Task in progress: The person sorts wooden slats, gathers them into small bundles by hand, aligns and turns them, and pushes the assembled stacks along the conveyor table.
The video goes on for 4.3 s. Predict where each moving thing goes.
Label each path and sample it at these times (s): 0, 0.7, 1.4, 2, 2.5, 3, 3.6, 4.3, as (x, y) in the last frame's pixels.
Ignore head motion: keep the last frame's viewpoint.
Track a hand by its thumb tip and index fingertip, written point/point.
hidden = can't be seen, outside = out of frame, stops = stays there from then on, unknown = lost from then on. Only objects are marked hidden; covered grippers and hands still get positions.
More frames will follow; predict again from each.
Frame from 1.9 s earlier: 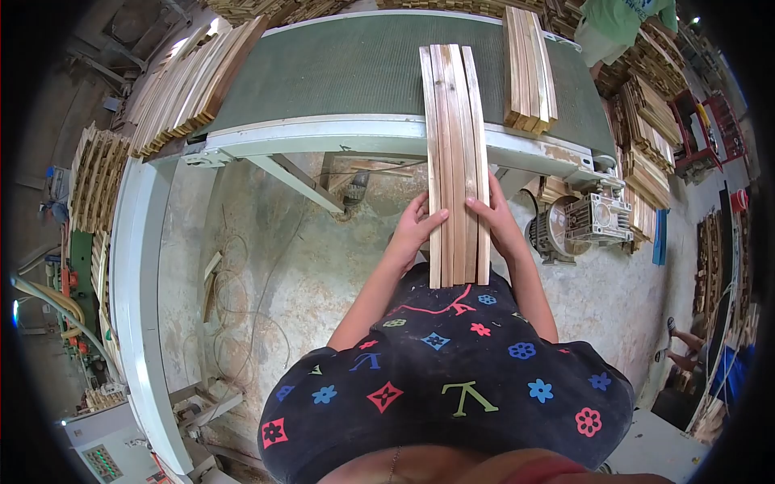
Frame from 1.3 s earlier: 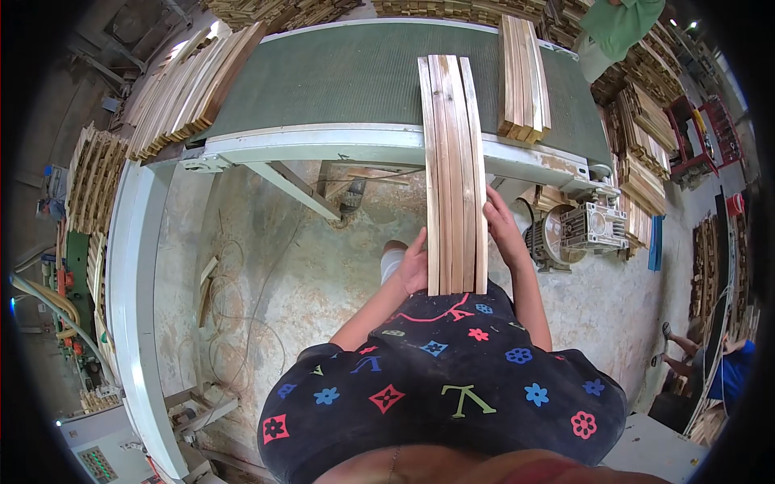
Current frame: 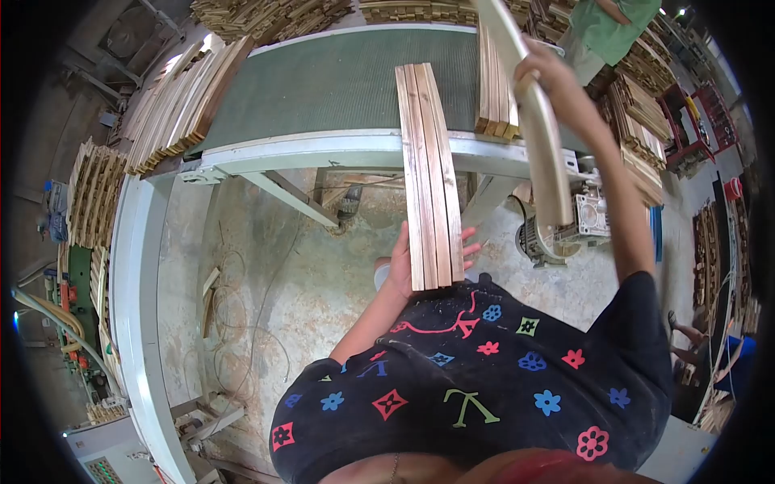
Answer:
bundle of wooden slats: (429, 173) (433, 153) (274, 97) hidden hidden hidden hidden hidden
bundle of wooden slats: (498, 82) (498, 82) (498, 82) (498, 82) (482, 72) (444, 164) stops
left hand: (402, 219)/(461, 221) (437, 217)/(476, 223) (303, 293)/(312, 293) (292, 298)/(302, 302) (368, 205)/(374, 212) (406, 182)/(448, 186) (397, 194)/(436, 203) (397, 193)/(436, 201)
right hand: (528, 81)/(521, 75) (437, 203)/(468, 145) (270, 117)/(286, 79) (278, 86)/(292, 73) (462, 66)/(503, 51) (434, 170)/(473, 138) (459, 167)/(465, 161) (456, 167)/(464, 155)

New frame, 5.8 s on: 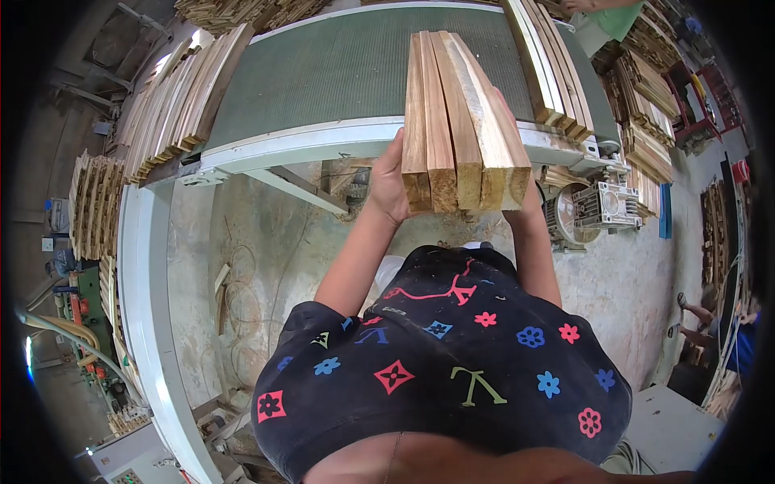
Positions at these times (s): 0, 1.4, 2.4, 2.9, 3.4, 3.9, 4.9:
bundle of wooden slats: (458, 115) (447, 134) (439, 126) (443, 135) (429, 128) (287, 100) hidden
bundle of wooden slats: (549, 63) (549, 63) (549, 63) (549, 63) (549, 63) (549, 63) (487, 27)
left hand: (392, 131)/(439, 120) (407, 188)/(460, 197) (435, 175)/(436, 177) (437, 176)/(431, 172) (415, 167)/(438, 165) (330, 222)/(350, 225) (335, 249)/(339, 256)
right hand: (513, 135)/(494, 99) (475, 184)/(481, 158) (472, 157)/(475, 140) (464, 166)/(476, 140) (446, 157)/(474, 122) (345, 137)/(355, 79) (508, 71)/(555, 57)

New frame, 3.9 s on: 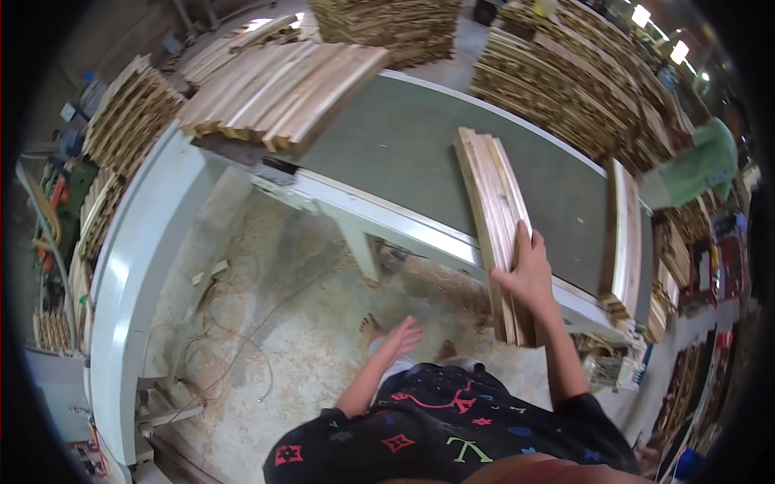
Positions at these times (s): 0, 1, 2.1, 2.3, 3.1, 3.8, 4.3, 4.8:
bundle of wooden slats: (622, 236) (610, 231) (514, 316) (513, 305) (512, 297) (552, 296) (523, 286) (524, 284)
knotted brown wooden slat: hidden hidden hidden hidden hidden (594, 336) (662, 342) (568, 311)
left hand: (409, 317)/(417, 322) (378, 327)/(373, 332) (515, 331)/(538, 336) (516, 319)/(537, 323) (498, 338)/(523, 344) (560, 330)/(588, 334) (521, 330)/(559, 340) (514, 327)/(534, 326)
right hand: (496, 272)/(528, 223) (614, 261)/(644, 260) (559, 358)/(563, 339) (558, 348)/(563, 325) (547, 346)/(552, 323) (579, 414)/(580, 411) (720, 315)/(726, 291) (577, 300)/(579, 289)

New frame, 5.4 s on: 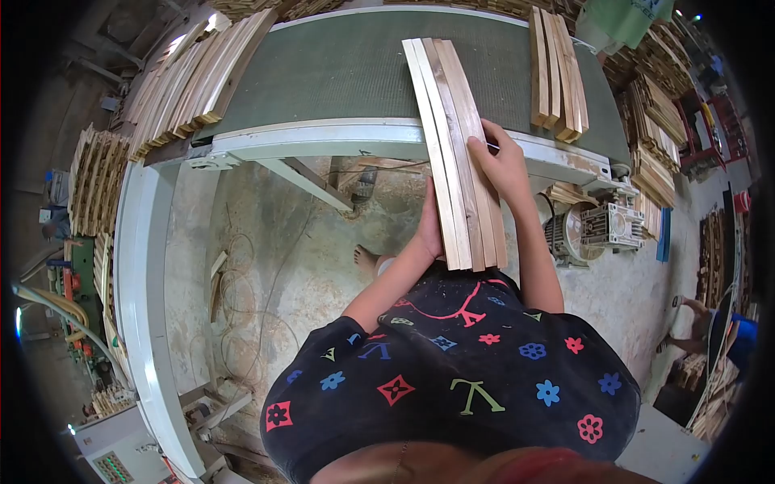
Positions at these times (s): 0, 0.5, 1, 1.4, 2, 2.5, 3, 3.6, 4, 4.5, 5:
bundle of wooden slats: (458, 151) (454, 150) (449, 155) (461, 175) (463, 163) (460, 179) (461, 185) (457, 166) (461, 158) (443, 136) (259, 72)
pale wooden slat: hidden hidden (422, 144) (458, 103) (541, 132) (563, 165) (517, 203) (505, 189) (486, 163) hidden hidden
left hand: (426, 176)/(467, 174) (425, 178)/(468, 176) (420, 198)/(470, 194) (433, 196)/(482, 200) (439, 189)/(485, 192) (432, 185)/(485, 188) (432, 189)/(483, 191) (433, 183)/(483, 189) (430, 180)/(474, 188) (416, 171)/(470, 182) (300, 263)/(324, 253)
right hand: (472, 138)/(479, 122) (465, 147)/(481, 122) (419, 236)/(411, 193) (393, 163)/(415, 114) (536, 79)/(533, 79) (566, 194)/(574, 137) (517, 212)/(515, 189) (522, 212)/(503, 206) (484, 165)/(493, 152) (434, 181)/(469, 125) (244, 84)/(267, 45)

